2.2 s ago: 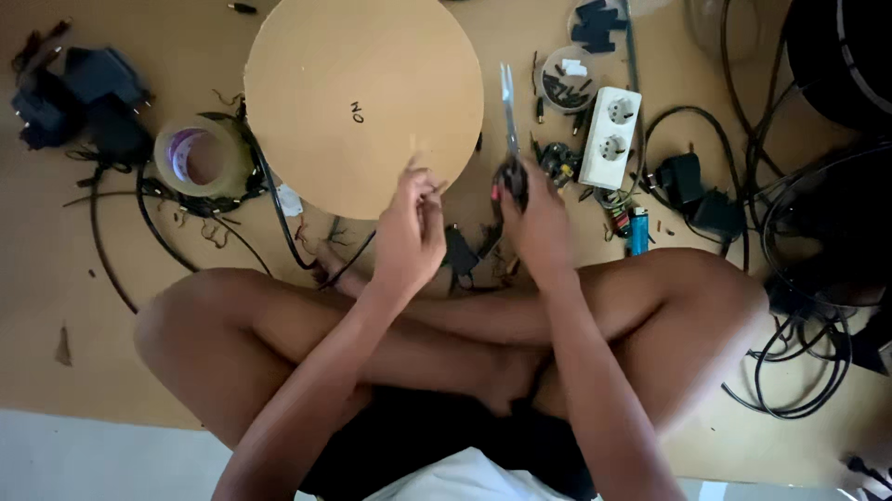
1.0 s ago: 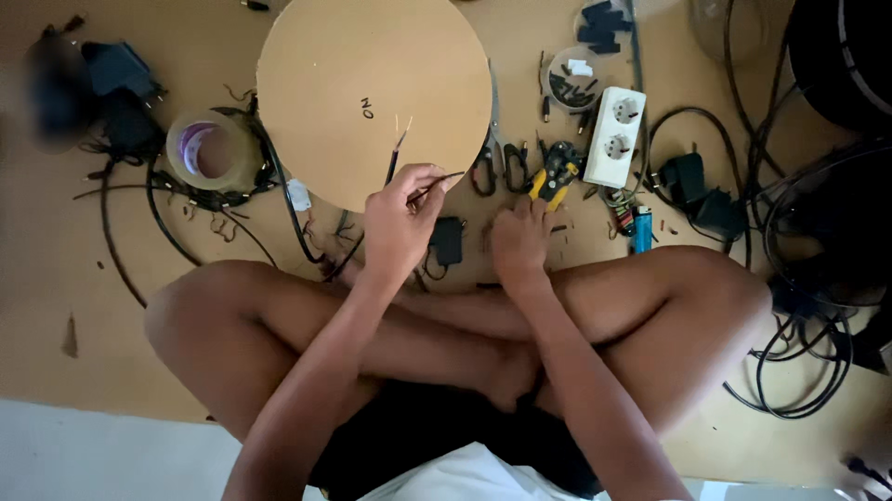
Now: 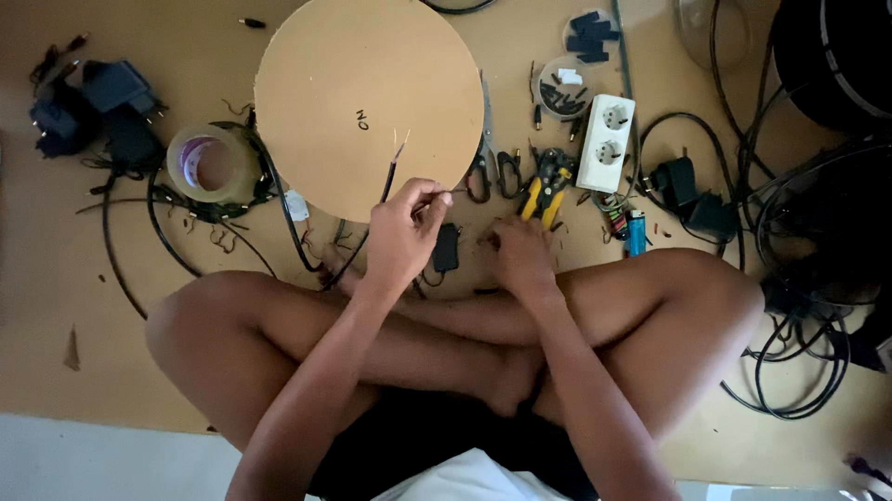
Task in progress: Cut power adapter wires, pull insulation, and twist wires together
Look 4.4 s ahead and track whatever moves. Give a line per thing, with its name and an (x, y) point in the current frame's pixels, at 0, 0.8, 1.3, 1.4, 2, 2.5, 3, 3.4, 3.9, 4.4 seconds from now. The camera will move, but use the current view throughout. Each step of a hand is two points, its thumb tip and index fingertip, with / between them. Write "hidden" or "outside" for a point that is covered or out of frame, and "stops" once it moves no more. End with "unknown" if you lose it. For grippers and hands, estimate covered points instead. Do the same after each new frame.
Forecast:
small metal cutter blade: hidden hidden hidden hidden (502, 200) (483, 206) (479, 215) (476, 223) stops
left hand: (443, 194)/(443, 193) (472, 218)/(468, 212) (471, 220)/(469, 214) (470, 220)/(468, 213) (461, 209)/(454, 208) (465, 209)/(460, 211) (465, 211)/(457, 212) stops
right hand: (499, 244)/(490, 231) (497, 207)/(496, 212) (500, 206)/(495, 205) (501, 205)/(496, 204) (519, 212)/(491, 189) (497, 223)/(496, 220) (486, 223)/(493, 224) (479, 234)/(489, 236) stops

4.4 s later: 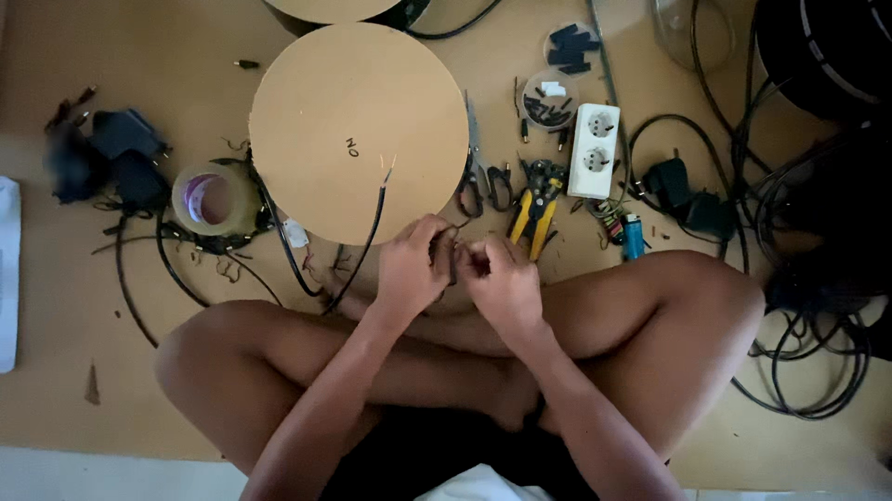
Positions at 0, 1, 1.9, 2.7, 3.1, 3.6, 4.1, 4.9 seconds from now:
left hand: (454, 232)/(445, 235) (437, 226)/(439, 238) (431, 221)/(441, 242) (434, 222)/(446, 246) (431, 215)/(444, 240) (441, 224)/(447, 242) (434, 217)/(445, 232) (450, 230)/(462, 225)
right hand: (468, 249)/(477, 253) (461, 252)/(466, 252) (463, 251)/(470, 258) (472, 243)/(480, 254) (494, 246)/(487, 250) (491, 248)/(480, 239) (481, 242)/(452, 219) (459, 238)/(463, 211)

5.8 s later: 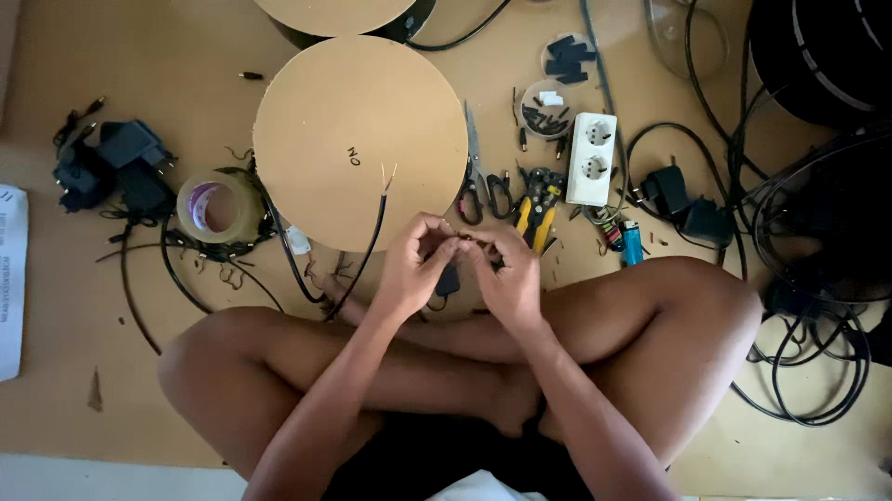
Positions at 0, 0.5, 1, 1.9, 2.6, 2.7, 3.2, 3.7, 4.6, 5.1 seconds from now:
left hand: (454, 239)/(453, 235) (459, 235)/(458, 230) (458, 237)/(463, 242) (452, 240)/(456, 238) (456, 239)/(452, 237) (453, 237)/(454, 234) (456, 240)/(462, 238) (454, 246)/(463, 254) (451, 241)/(455, 248) (442, 237)/(446, 235)
right hand: (463, 240)/(465, 231) (480, 235)/(474, 229) (483, 230)/(478, 226) (465, 241)/(465, 220) (468, 239)/(466, 231) (466, 237)/(463, 231) (472, 240)/(469, 235) (470, 250)/(470, 248) (484, 246)/(481, 249) (488, 238)/(492, 232)

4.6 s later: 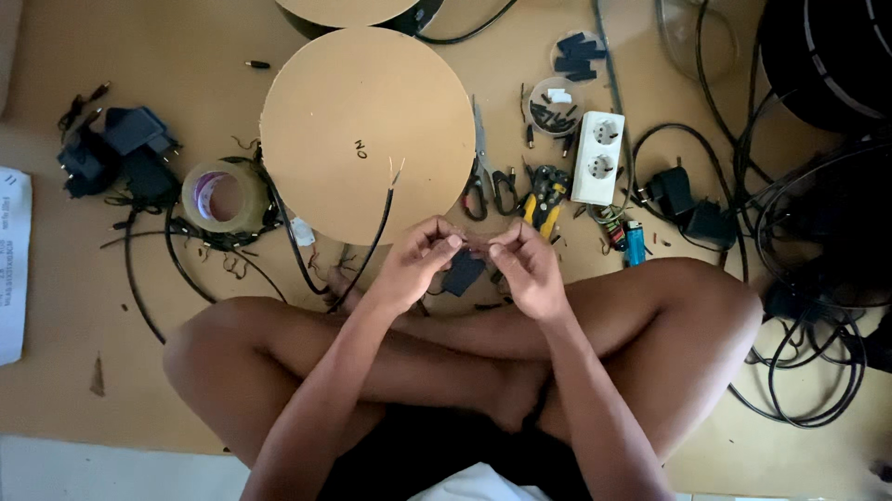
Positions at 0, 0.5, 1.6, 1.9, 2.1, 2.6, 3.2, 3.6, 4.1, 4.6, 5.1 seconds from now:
left hand: (458, 238)/(462, 245) (449, 233)/(454, 231) (471, 244)/(470, 234) (463, 246)/(471, 225) (451, 258)/(457, 213) (457, 271)/(460, 222) (471, 237)/(478, 237) (463, 235)/(465, 239) (469, 249)/(475, 247) (476, 253)/(481, 251) (479, 259)/(485, 254)
right hand: (491, 244)/(488, 246) (494, 235)/(498, 229) (479, 238)/(481, 234) (477, 238)/(477, 235) (481, 246)/(477, 237) (461, 246)/(461, 241) (484, 233)/(485, 233) (479, 239)/(481, 234) (486, 250)/(488, 246) (488, 260)/(494, 258) (489, 265)/(499, 261)

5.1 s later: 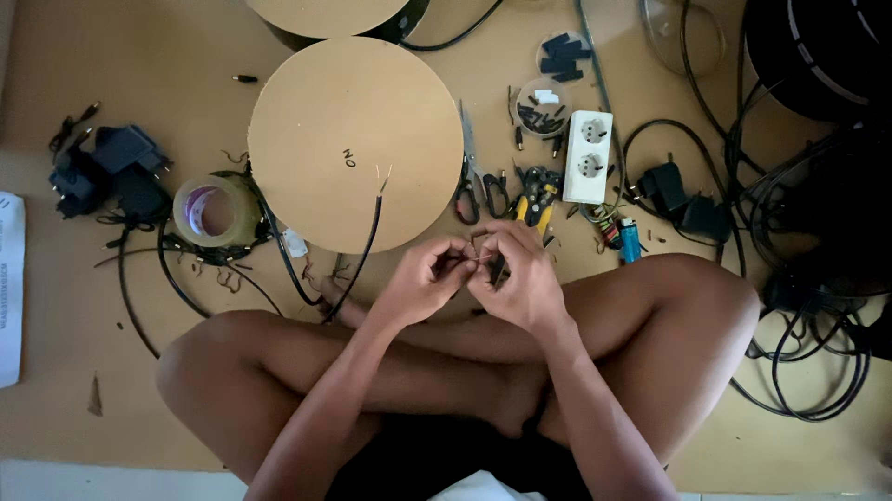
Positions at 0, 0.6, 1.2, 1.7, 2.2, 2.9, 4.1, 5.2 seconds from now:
left hand: (472, 264)/(477, 258) (473, 266)/(477, 261) (476, 268)/(479, 259) (474, 268)/(477, 261) (470, 271)/(474, 265) (473, 267)/(482, 261) (473, 265)/(481, 255) (455, 249)/(458, 257)
right hand: (481, 269)/(491, 266) (483, 269)/(493, 267) (480, 267)/(493, 268) (478, 268)/(489, 267) (481, 271)/(490, 273) (479, 270)/(489, 270) (490, 269)/(493, 267) (493, 241)/(481, 236)

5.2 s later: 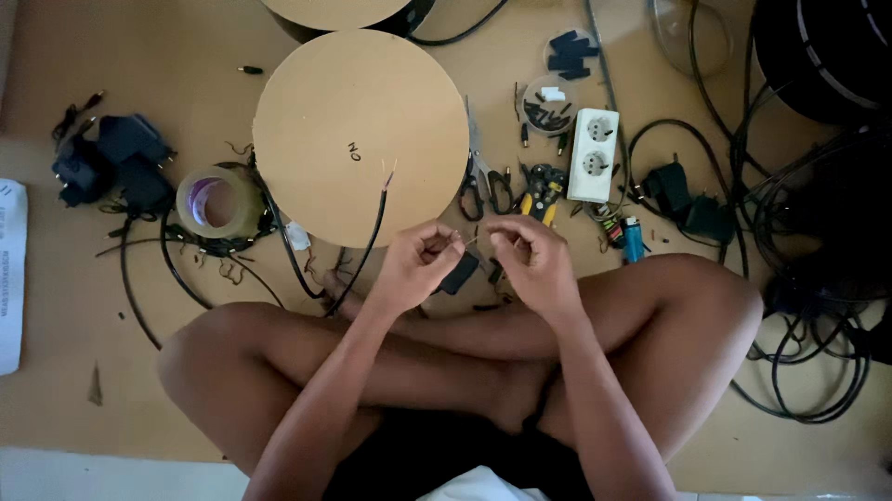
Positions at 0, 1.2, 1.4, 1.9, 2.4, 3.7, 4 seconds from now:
left hand: (458, 243)/(461, 251) (471, 261)/(474, 261) (476, 266)/(480, 260) (477, 269)/(473, 261) (476, 266)/(482, 251) (467, 270)/(472, 262) (470, 271)/(473, 266)
right hand: (497, 235)/(485, 230) (482, 265)/(481, 262) (482, 269)/(483, 269) (487, 272)/(488, 274) (482, 266)/(488, 271) (481, 259)/(485, 262) (481, 262)/(487, 263)

